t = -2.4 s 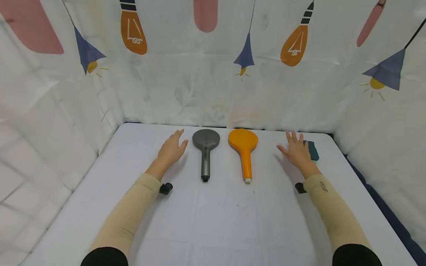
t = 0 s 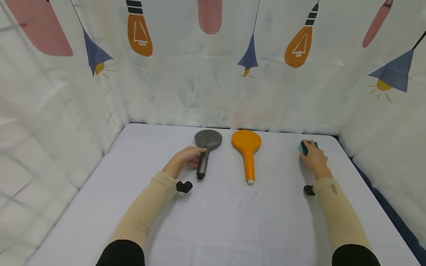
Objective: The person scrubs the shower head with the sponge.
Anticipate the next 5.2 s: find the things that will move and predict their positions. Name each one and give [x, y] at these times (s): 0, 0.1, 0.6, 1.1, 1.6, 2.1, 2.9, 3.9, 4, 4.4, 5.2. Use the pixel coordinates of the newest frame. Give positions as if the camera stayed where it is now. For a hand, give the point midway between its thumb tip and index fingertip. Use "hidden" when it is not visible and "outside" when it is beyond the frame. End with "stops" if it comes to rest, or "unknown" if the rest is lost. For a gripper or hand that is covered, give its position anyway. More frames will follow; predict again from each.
gray shower head: [206, 148] [207, 148] [206, 148] [210, 145] [214, 147] [218, 148] [220, 148] [216, 145] stops
green sponge: [308, 148] [307, 147] [301, 146] [295, 144] [280, 138] [257, 139] [244, 137] [237, 132] [237, 133] [236, 131] [239, 126]
left hand: [197, 152] [198, 153] [196, 155] [198, 154] [202, 156] [205, 159] [208, 159] [205, 154] [204, 154] [204, 153] [206, 151]
right hand: [299, 148] [299, 147] [294, 146] [287, 144] [271, 140] [247, 143] [234, 141] [228, 137] [228, 138] [225, 137] [230, 131]

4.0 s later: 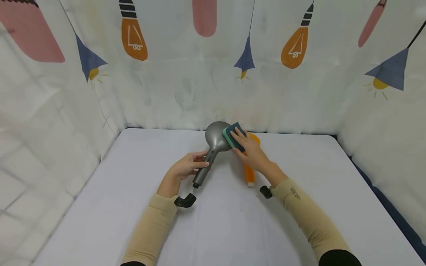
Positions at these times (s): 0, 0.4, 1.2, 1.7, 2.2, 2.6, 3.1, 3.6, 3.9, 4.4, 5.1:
green sponge: [235, 136] [234, 135] [237, 130] [220, 133] [232, 125] [226, 126] [219, 133] [233, 125] [221, 129] [232, 124] [238, 125]
left hand: [203, 158] [203, 157] [204, 155] [203, 152] [203, 150] [201, 151] [202, 152] [202, 152] [201, 152] stops
right hand: [226, 141] [223, 139] [228, 133] [212, 143] [223, 130] [218, 131] [211, 140] [224, 128] [213, 137] [224, 129] [229, 127]

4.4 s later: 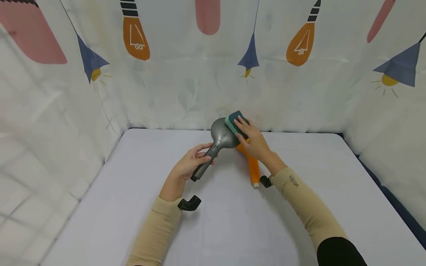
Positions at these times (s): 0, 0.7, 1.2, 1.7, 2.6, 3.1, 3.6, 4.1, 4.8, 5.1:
green sponge: [237, 124] [243, 125] [222, 135] [240, 125] [238, 124] [222, 132] [240, 121] [239, 128] [248, 130] [252, 127]
right hand: [228, 129] [234, 127] [215, 147] [232, 127] [228, 125] [211, 139] [231, 121] [231, 135] [240, 138] [247, 130]

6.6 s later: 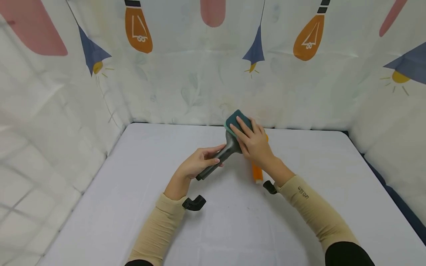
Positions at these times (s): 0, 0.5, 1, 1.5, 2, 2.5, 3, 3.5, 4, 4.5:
gray shower head: [230, 148] [230, 146] [225, 142] [221, 138] stops
green sponge: [238, 124] [244, 118] [235, 128] [251, 124] [241, 135] [242, 138] [255, 135] [255, 134] [255, 133] [255, 129]
left hand: [216, 153] [216, 152] [212, 147] [209, 144] stops
right hand: [228, 132] [236, 123] [227, 137] [242, 132] [235, 148] [235, 150] [247, 147] [248, 147] [247, 144] [251, 129]

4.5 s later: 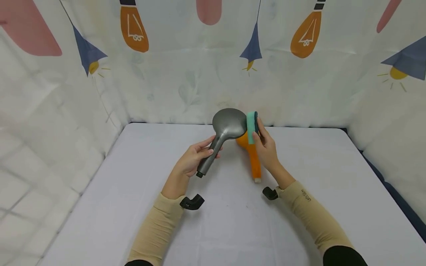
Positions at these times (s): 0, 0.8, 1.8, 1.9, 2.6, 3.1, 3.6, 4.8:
gray shower head: [222, 136] [221, 138] [227, 144] [227, 144] [227, 146] [227, 145] [225, 144] [224, 143]
green sponge: [253, 127] [250, 129] [250, 121] [247, 122] [239, 122] [240, 117] [228, 121] [227, 122]
left hand: [208, 144] [209, 145] [214, 150] stops
right hand: [249, 127] [242, 133] [242, 125] [238, 126] [229, 131] [228, 127] [220, 132] [218, 134]

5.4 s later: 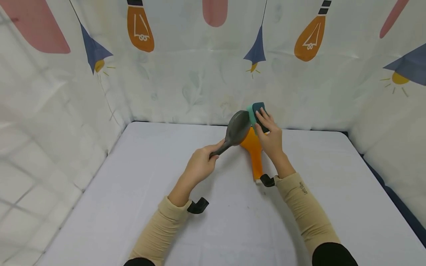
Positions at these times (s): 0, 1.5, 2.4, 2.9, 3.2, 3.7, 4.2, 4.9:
gray shower head: [230, 141] [225, 132] [227, 142] [228, 143] [228, 143] [230, 144] stops
green sponge: [258, 117] [259, 123] [250, 124] [248, 124] [244, 125] [253, 120] [244, 123] [239, 122]
right hand: [250, 118] [254, 124] [242, 126] [237, 128] [233, 131] [243, 126] [234, 133] [228, 129]

